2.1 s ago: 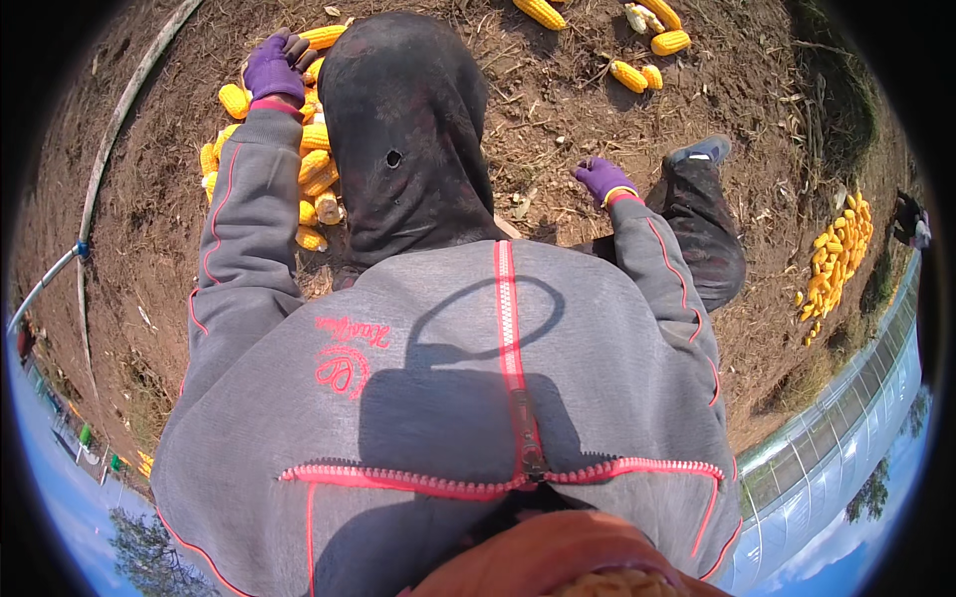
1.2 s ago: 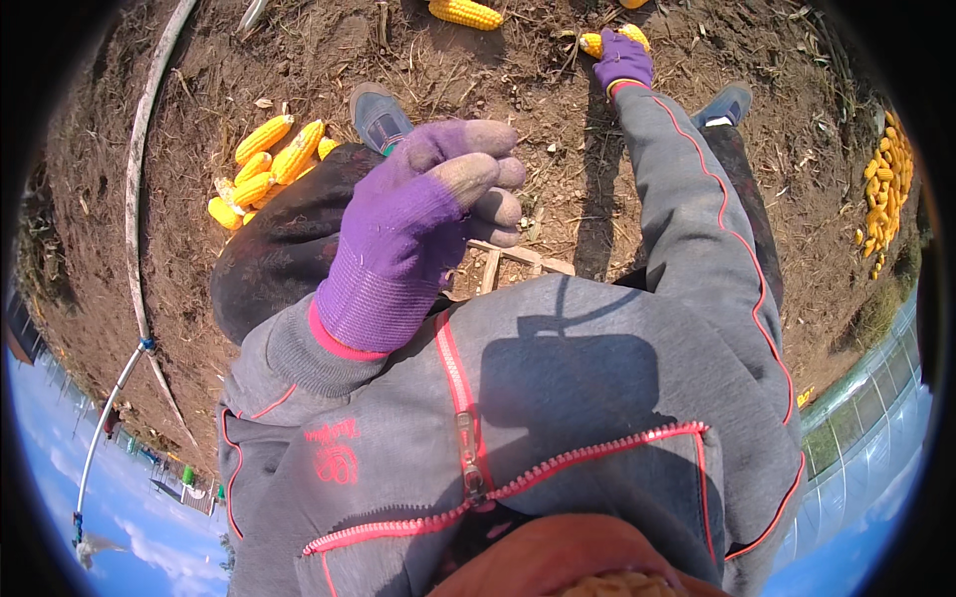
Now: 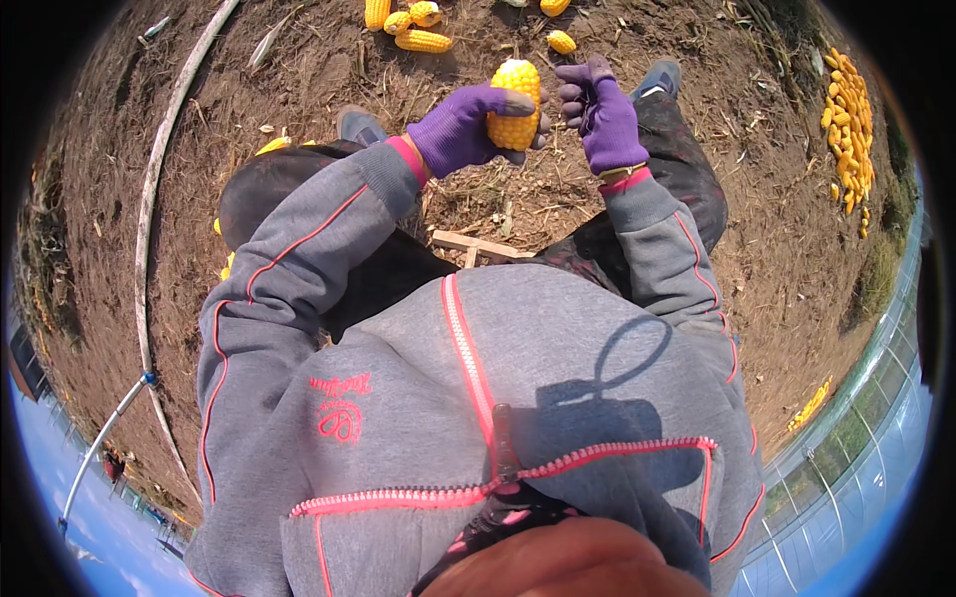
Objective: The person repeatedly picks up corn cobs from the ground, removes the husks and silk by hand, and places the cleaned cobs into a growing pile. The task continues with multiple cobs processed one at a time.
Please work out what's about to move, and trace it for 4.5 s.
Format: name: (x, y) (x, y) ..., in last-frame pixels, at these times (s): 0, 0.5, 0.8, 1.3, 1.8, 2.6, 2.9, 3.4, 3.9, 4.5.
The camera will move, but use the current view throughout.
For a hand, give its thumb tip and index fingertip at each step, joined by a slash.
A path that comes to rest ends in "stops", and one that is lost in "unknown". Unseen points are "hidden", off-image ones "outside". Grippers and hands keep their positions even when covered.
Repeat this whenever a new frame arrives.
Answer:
yellow corn cob: (514, 104) (527, 114) (514, 99) (491, 86) (477, 49) (500, 149) (509, 161) (516, 119) (512, 143) (517, 125)
short yellow corn cob: (562, 42) (562, 42) (562, 42) (562, 42) (555, 42) (550, 68) (523, 86) (527, 59) (540, 90) (522, 63)
left hand: (526, 99)/(550, 100) (545, 123)/(563, 104) (538, 131)/(521, 83) (534, 107)/(499, 86) (482, 77)/(488, 87) (549, 117)/(546, 98) (540, 103)/(535, 97) (538, 79)/(529, 57) (550, 119)/(538, 78) (529, 72)/(529, 76)
right hand: (591, 58)/(555, 67) (550, 90)/(531, 96) (536, 78)/(532, 90) (532, 113)/(542, 112) (554, 51)/(560, 34) (568, 53)/(564, 48) (551, 76)/(537, 64) (558, 71)/(546, 69) (547, 81)/(545, 63) (603, 56)/(606, 47)

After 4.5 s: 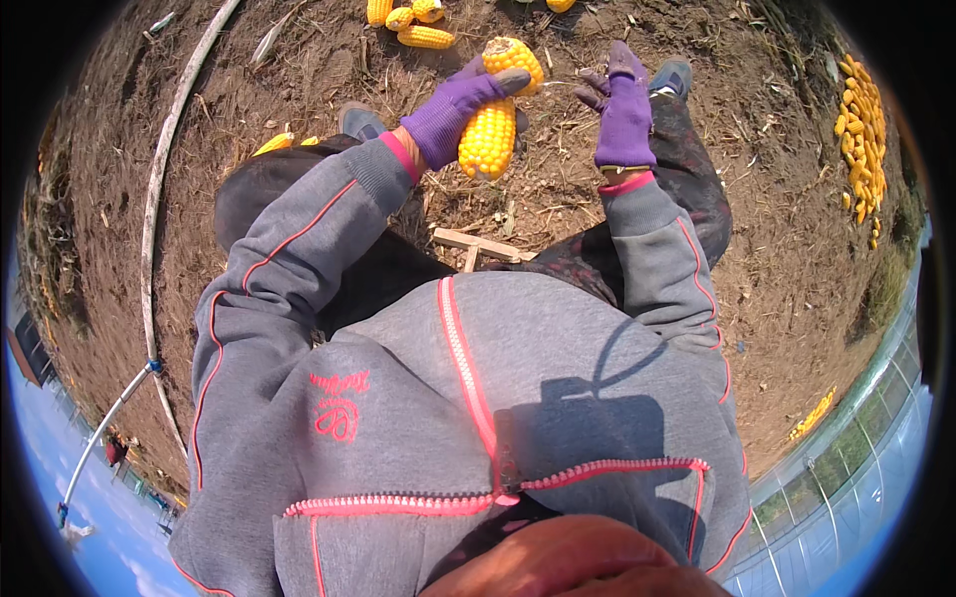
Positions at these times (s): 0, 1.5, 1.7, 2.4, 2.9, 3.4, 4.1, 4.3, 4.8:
yellow corn cob: (487, 137) (471, 138) (479, 146) (477, 148) (460, 161) (470, 167) (228, 102) (235, 173) hidden
short yellow corn cob: (512, 64) (520, 74) (520, 84) (505, 81) (504, 98) (513, 103) hidden hidden hidden
left hand: (524, 72)/(526, 76) (513, 71)/(534, 72) (529, 91)/(533, 65) (526, 102)/(521, 70) (514, 120)/(518, 76) (537, 134)/(531, 87) (150, 81)/(151, 80) (191, 157)/(189, 163) (254, 200)/(242, 218)
right hand: (605, 55)/(610, 45) (562, 70)/(564, 62) (574, 58)/(555, 70) (541, 73)/(517, 75) (513, 93)/(521, 78) (574, 67)/(569, 77) (573, 115)/(580, 123) (566, 128)/(572, 137) (565, 154)/(578, 158)

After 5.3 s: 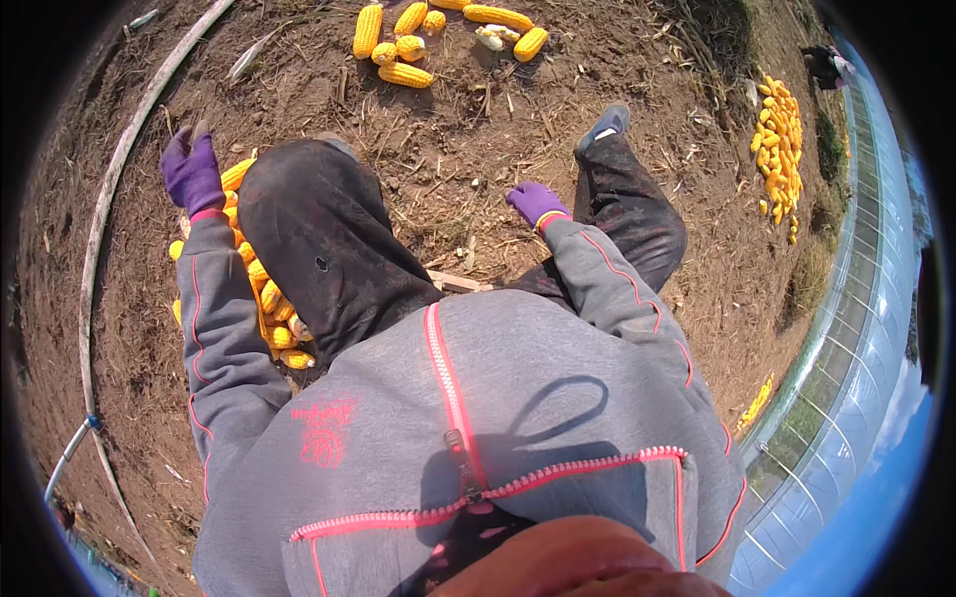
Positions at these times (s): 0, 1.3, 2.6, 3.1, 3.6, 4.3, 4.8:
small pale corn cob with husk: (490, 39) (490, 39) (387, 112) (396, 127) (391, 137) (373, 122) (372, 136)
left hand: (204, 121)/(193, 128) (474, 231)/(485, 173) (377, 94)/(388, 98) (385, 118)/(394, 126) (397, 128)/(405, 129) (380, 114)/(399, 128) (394, 147)/(388, 143)
right hand: (507, 193)/(512, 201) (509, 105)/(517, 100) (465, 91)/(450, 106) (386, 141)/(398, 138) (396, 149)/(405, 156) (437, 111)/(440, 126) (433, 94)/(423, 115)

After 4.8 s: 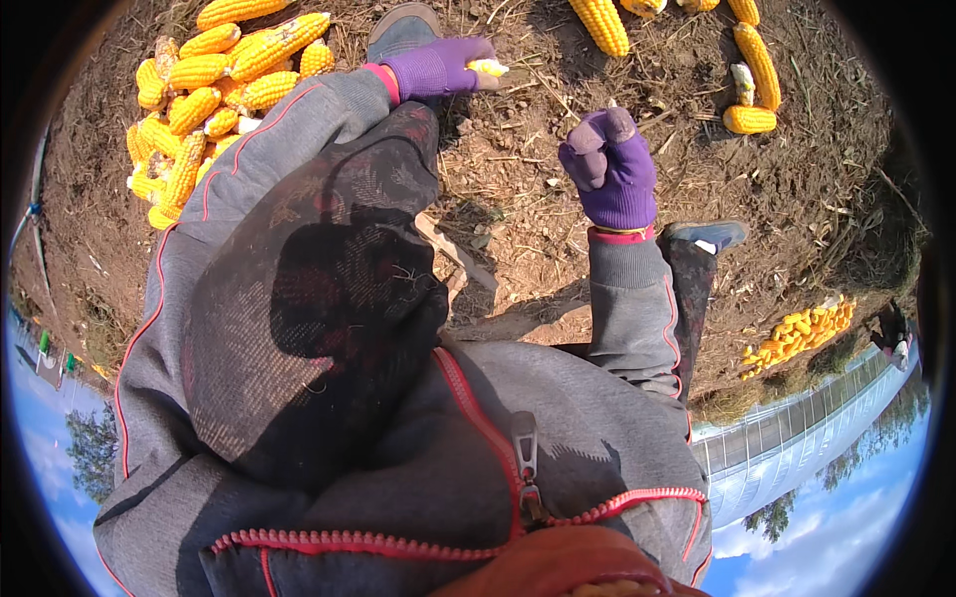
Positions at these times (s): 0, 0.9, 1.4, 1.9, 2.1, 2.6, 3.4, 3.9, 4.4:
small pale corn cob with husk: (484, 69) outside outside outside outside outside outside outside hidden
long yellow corn cob: (600, 24) (588, 5) (520, 38) (493, 57) (470, 59) (446, 49) hidden hidden hidden
stubby yellow corn cob: (644, 4) (644, 4) (644, 4) (644, 4) (644, 4) (644, 4) outside (538, 53) (508, 59)
left hand: (502, 86)/(498, 64) outside (521, 45)/(539, 62) (486, 64)/(520, 56) (467, 56)/(511, 64) outside/(499, 48) outside (524, 98)/(536, 55) (507, 89)/(516, 39)
right hand: (618, 117)/(578, 125) (575, 26)/(614, 9) (502, 64)/(552, 34) (521, 10)/(525, 6) (561, 10)/(548, 9) (561, 14)/(546, 17) outside (529, 47)/(561, 36) (551, 41)/(556, 39)

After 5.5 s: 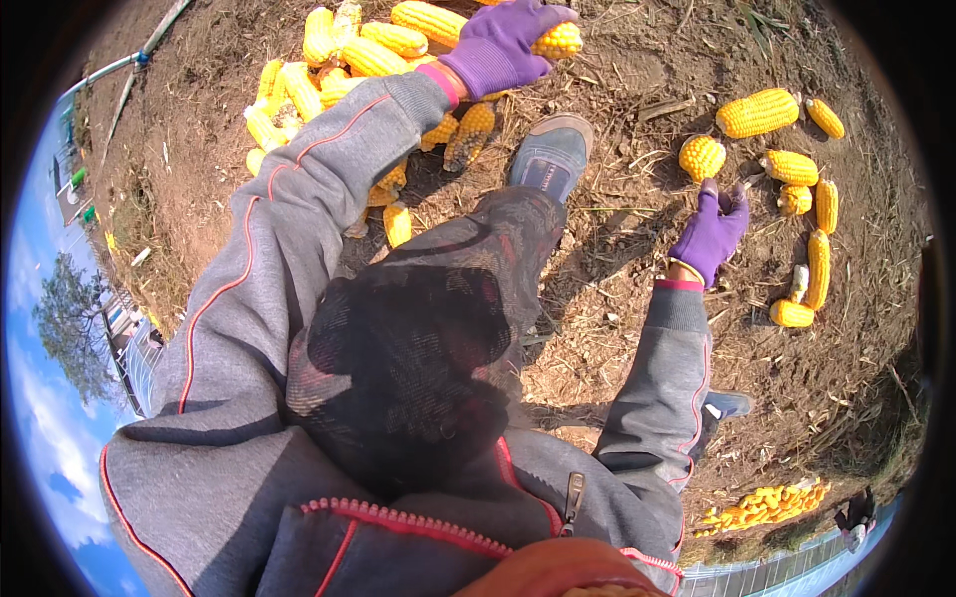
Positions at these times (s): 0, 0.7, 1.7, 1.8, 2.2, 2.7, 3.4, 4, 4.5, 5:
stubby yellow corn cob: (553, 42) hidden hidden hidden hidden hidden hidden outside stops
stubby yellow corn cob: (702, 157) (685, 183) (623, 168) (620, 168) (615, 171) (614, 170) (612, 193) (592, 142) outside outside
left hand: (558, 58)/(576, 18) (643, 164)/(646, 143) (630, 175)/(639, 163) (624, 178)/(632, 161) (623, 197)/(626, 163) (626, 177)/(636, 165) (605, 222)/(647, 150) (596, 168)/(613, 105) (445, 11)/outside outside
right hand: (712, 179)/(736, 183) (679, 171)/(711, 171) (677, 212)/(666, 206) (653, 197)/(654, 206) (653, 187)/(654, 182) (591, 203)/(598, 208) (644, 184)/(645, 182) (639, 214)/(658, 204) (772, 322)/(773, 335) (798, 313)/(792, 307)

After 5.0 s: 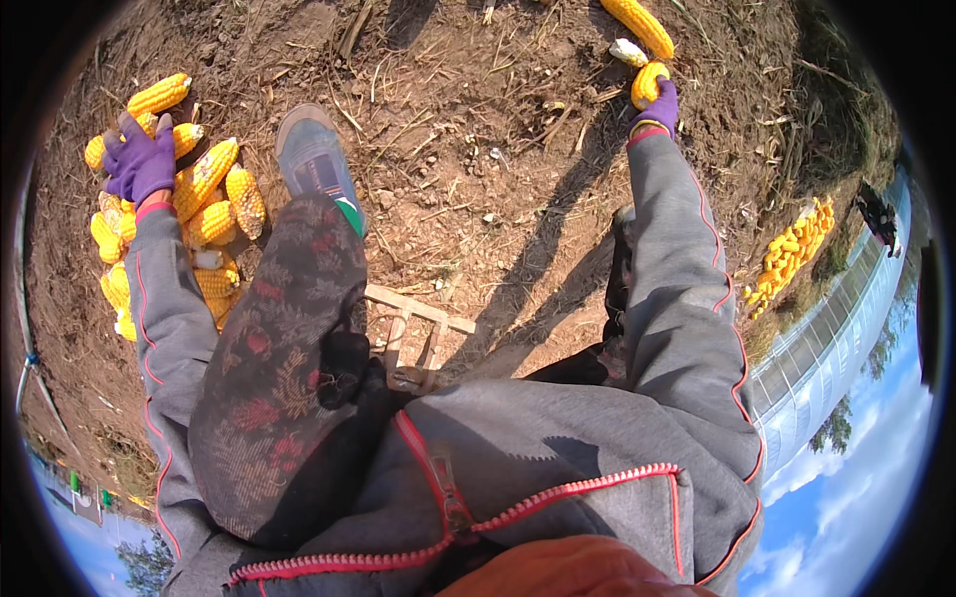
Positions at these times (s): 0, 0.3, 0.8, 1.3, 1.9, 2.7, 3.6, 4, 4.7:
plump yellow corn cob: (648, 85) (538, 124) (367, 144) (366, 148) (353, 155) (335, 144) (343, 118) (197, 130) (95, 191)
left hand: (160, 115)/(124, 109) (341, 74)/(354, 58) (396, 159)/(399, 128) (383, 165)/(402, 134) (355, 159)/(385, 145) (341, 137)/(376, 116) (374, 133)/(355, 89) (232, 126)/(193, 108) (263, 89)/(254, 67)
right hand: (663, 73)/(655, 73) (579, 125)/(540, 115) (427, 137)/(480, 82) (436, 124)/(440, 129) (375, 119)/(387, 120) (411, 89)/(408, 93) (391, 91)/(398, 90) (407, 151)/(410, 153) (483, 75)/(485, 81)

